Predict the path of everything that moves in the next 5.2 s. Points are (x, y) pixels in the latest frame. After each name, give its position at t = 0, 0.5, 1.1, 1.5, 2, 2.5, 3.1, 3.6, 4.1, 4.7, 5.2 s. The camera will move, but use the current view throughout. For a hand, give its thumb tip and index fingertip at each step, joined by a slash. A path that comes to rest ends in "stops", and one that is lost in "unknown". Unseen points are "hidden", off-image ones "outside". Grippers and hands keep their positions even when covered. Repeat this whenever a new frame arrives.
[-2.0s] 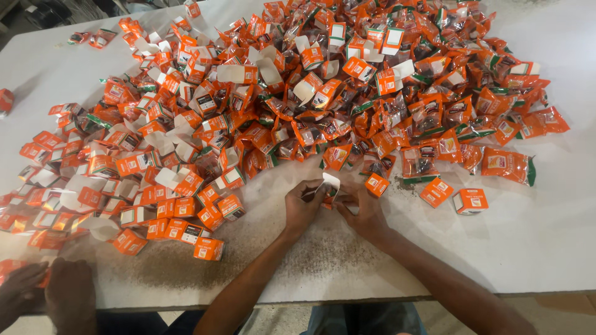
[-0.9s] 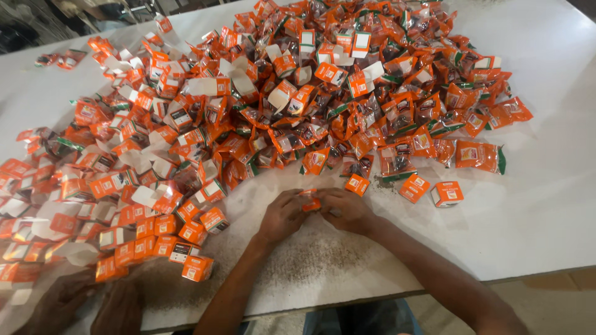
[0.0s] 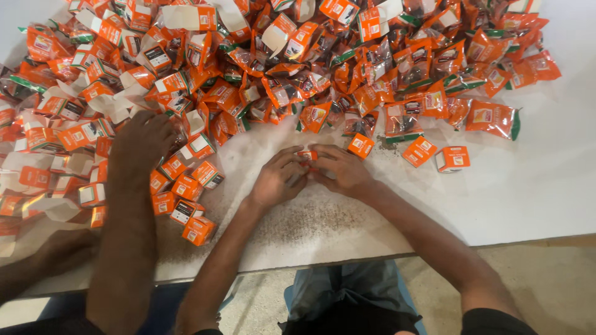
small orange carton: (306, 156) (345, 154) (392, 152) stops
small orange carton: (360, 145) (389, 122) (389, 130) stops
small orange carton: (278, 33) (278, 33) (286, 28) (333, 161) (340, 171) (335, 189) (343, 196) (350, 196) (351, 201) (346, 196) (344, 191)
orange and clear plastic packet: hidden hidden (342, 154) (350, 185) (360, 206) (389, 210) (390, 208) (350, 203) (350, 207) (344, 200) hidden
orange and clear plastic packet: (314, 117) (314, 117) (312, 157) stops
left hand: (308, 179)/(304, 171) (296, 117)/(295, 93) (293, 38)/(289, 25) (319, 160)/(321, 149) (325, 177)/(351, 172) (342, 186)/(331, 179) (348, 213)/(343, 184) (344, 220)/(347, 194) (353, 223)/(348, 190) (349, 211)/(335, 185) (341, 210)/(340, 190)
right hand: (314, 177)/(313, 165) (370, 128)/(369, 112) (337, 174)/(332, 147) (355, 182)/(351, 172) (363, 197)/(363, 178) (381, 208)/(381, 199) (379, 215)/(388, 196) (358, 212)/(364, 199) (351, 221)/(353, 199) (350, 201)/(352, 193) (349, 216)/(344, 196)

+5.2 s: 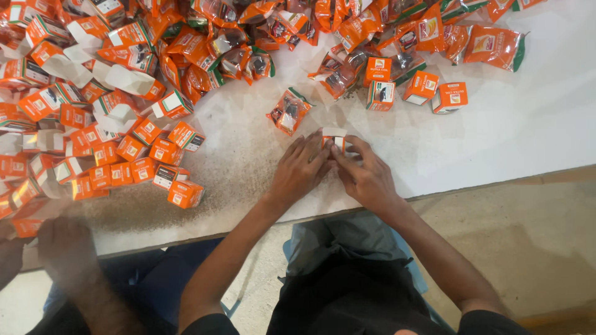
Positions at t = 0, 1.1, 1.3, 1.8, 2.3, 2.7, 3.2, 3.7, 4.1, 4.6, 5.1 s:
small orange carton: (333, 142) (333, 154) (332, 154) (333, 154) (351, 134) (402, 116) stops
small orange carton: hidden hidden hidden hidden hidden hidden outside (311, 143) (329, 151) (329, 160) (325, 154)
orange and clear plastic packet: (290, 111) (290, 111) (290, 111) (290, 111) (290, 111) (316, 162) (343, 180) (351, 152) (331, 160) (328, 169) (327, 159)
left hand: (332, 163)/(329, 142) (328, 171)/(328, 159) (326, 171)/(327, 158) (328, 171)/(329, 162) (310, 151)/(313, 131) (298, 161)/(293, 140) outside (315, 161)/(317, 123) (330, 180)/(329, 124) (335, 185)/(334, 131) (334, 180)/(324, 125)
right hand: (341, 169)/(333, 148) (344, 162)/(339, 153) (345, 160)/(339, 151) (344, 173)/(342, 162) (354, 149)/(352, 137) (324, 170)/(314, 147) (337, 178)/(339, 174) (348, 160)/(362, 136) (331, 175)/(332, 152) (348, 174)/(335, 159) (333, 181)/(329, 157)

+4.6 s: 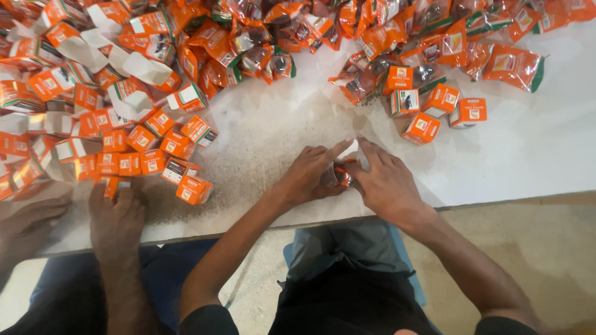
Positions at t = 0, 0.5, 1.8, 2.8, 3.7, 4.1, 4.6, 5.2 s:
small orange carton: (344, 166) (340, 159) (343, 168) (357, 147) (390, 122) stops
small orange carton: hidden hidden hidden hidden (268, 117) (346, 175) (350, 177) (347, 173)
orange and clear plastic packet: (356, 82) (356, 82) (356, 82) (356, 82) (355, 136) (364, 170) (351, 184) (350, 184)
left hand: (343, 192)/(348, 138) (342, 187)/(337, 131) (334, 184)/(335, 172) (307, 156)/(318, 145) (276, 131)/(263, 97) (349, 195)/(347, 144) (353, 196)/(355, 153) (352, 195)/(333, 157)
right hand: (357, 181)/(346, 166) (343, 187)/(340, 163) (351, 187)/(345, 169) (352, 161)/(352, 148) (361, 137)/(368, 120) (361, 197)/(369, 164) (360, 189)/(355, 179) (344, 204)/(349, 173)

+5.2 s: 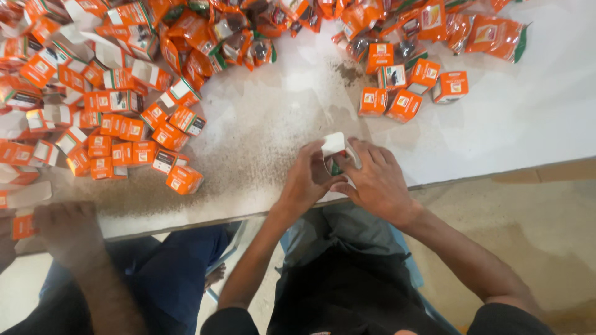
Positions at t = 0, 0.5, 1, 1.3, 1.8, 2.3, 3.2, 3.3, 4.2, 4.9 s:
small orange carton: (335, 156) (334, 161) (335, 167) (336, 165) (336, 163) (336, 163) (358, 123) stops
small orange carton: (183, 180) (183, 180) (183, 180) (183, 180) (183, 180) (183, 180) (183, 180) (185, 177) (277, 130) (277, 130)
left hand: (344, 179)/(322, 142) (330, 181)/(331, 160) (332, 179)/(332, 173) (332, 181)/(331, 177) (337, 182)/(331, 174) (338, 182)/(333, 177) (273, 174)/(260, 156) (226, 173)/(186, 158) (271, 88)/(247, 50) outside
right hand: (336, 188)/(339, 157) (341, 182)/(340, 160) (346, 178)/(348, 172) (348, 181)/(344, 164) (347, 176)/(341, 164) (349, 180)/(341, 168) (359, 154)/(356, 141) (350, 156)/(345, 141) (362, 62)/(376, 22) (347, 48)/(358, 44)

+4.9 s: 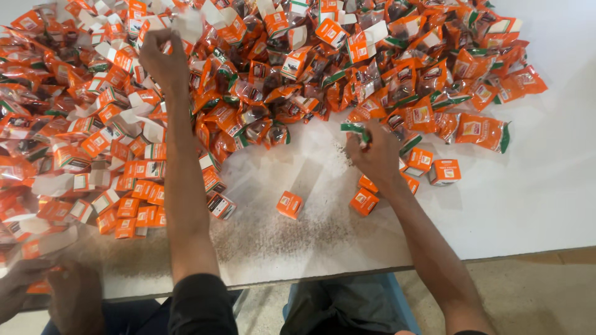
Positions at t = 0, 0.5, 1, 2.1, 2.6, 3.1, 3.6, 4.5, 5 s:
small orange carton: (182, 33) (318, 233) (337, 232) (341, 232) (336, 226) (339, 226) (338, 220) (343, 236) (343, 230)
orange and clear plastic packet: (359, 133) (376, 202) (373, 237) (340, 240) (336, 230) (340, 231) hidden hidden hidden
left hand: (180, 25)/(175, 26) (319, 241)/(332, 228) (350, 247)/(341, 217) (351, 249)/(345, 216) (348, 239)/(326, 211) (340, 243)/(328, 218) (335, 240)/(335, 216) (346, 254)/(339, 234) (344, 248)/(342, 232)
right hand: (353, 134)/(362, 131) (385, 185)/(381, 181) (368, 248)/(385, 217) (350, 246)/(344, 235) (337, 236)/(338, 218) (335, 249)/(340, 217) (340, 243)/(341, 220) (350, 249)/(349, 238) (352, 243)/(349, 228)

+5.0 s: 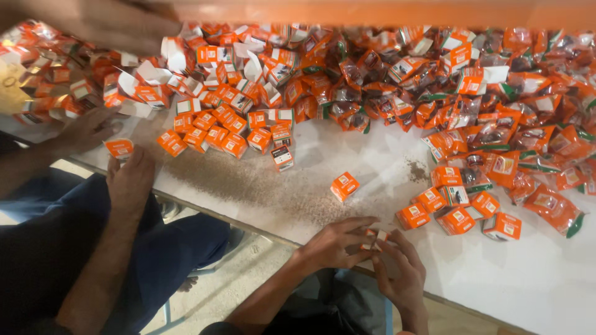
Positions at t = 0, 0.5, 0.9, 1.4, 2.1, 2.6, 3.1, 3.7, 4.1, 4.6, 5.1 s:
small orange carton: (453, 195) (453, 195) (453, 195) (453, 195) (453, 195) (453, 195) (469, 195) (466, 189) (508, 182) (520, 185) (520, 185)
small orange carton: (502, 227) (502, 227) (502, 227) (502, 227) (502, 227) (502, 227) (502, 227) (536, 227) (549, 207) outside outside
small orange carton: (456, 221) (456, 221) (456, 221) (456, 221) (456, 221) (456, 221) (480, 220) (507, 219) hidden hidden hidden
small orange carton: (431, 200) (431, 200) (431, 200) (431, 200) (431, 200) (431, 200) (442, 190) (479, 210) (505, 207) (542, 203) (542, 203)
small orange carton: (413, 216) (413, 216) (413, 216) (413, 216) (413, 216) (413, 216) (427, 203) (455, 199) (472, 196) (495, 193) (495, 193)
small orange carton: (345, 186) (345, 186) (345, 186) (345, 186) (345, 186) (366, 197) hidden hidden hidden hidden hidden
small orange carton: (374, 239) (369, 240) (370, 249) (375, 245) (376, 244) (436, 230) (431, 223) (460, 221) (513, 215) (530, 222) (530, 222)
open orange carton with white flap: hidden (409, 176) (409, 176) (409, 176) (409, 176) (409, 176) (409, 176) (409, 176) (409, 176) (368, 178) (326, 166)
open orange carton with white flap: hidden hidden hidden (369, 171) (369, 171) (369, 171) (369, 171) (369, 171) (369, 171) (346, 176) (301, 174)
open orange carton with white flap: hidden hidden hidden hidden hidden hidden hidden hidden (401, 166) (401, 166) (404, 181)
left hand: (369, 255)/(375, 240) (373, 257)/(369, 226) (363, 256)/(367, 248) (367, 259)/(373, 246) (356, 258)/(365, 245) (368, 222)/(363, 183) (424, 263)/(425, 210) (444, 243)/(457, 191) (498, 241)/(511, 188) (410, 206)/(418, 178) (347, 240)/(342, 212)
right hand: (375, 256)/(380, 240) (375, 258)/(380, 241) (374, 262)/(379, 257) (375, 256)/(379, 244) (370, 258)/(376, 246) (407, 237)/(426, 218) (427, 223)/(438, 204) (447, 235)/(482, 208) (501, 228)/(528, 197) (440, 210)/(440, 190) (401, 197)/(422, 183)

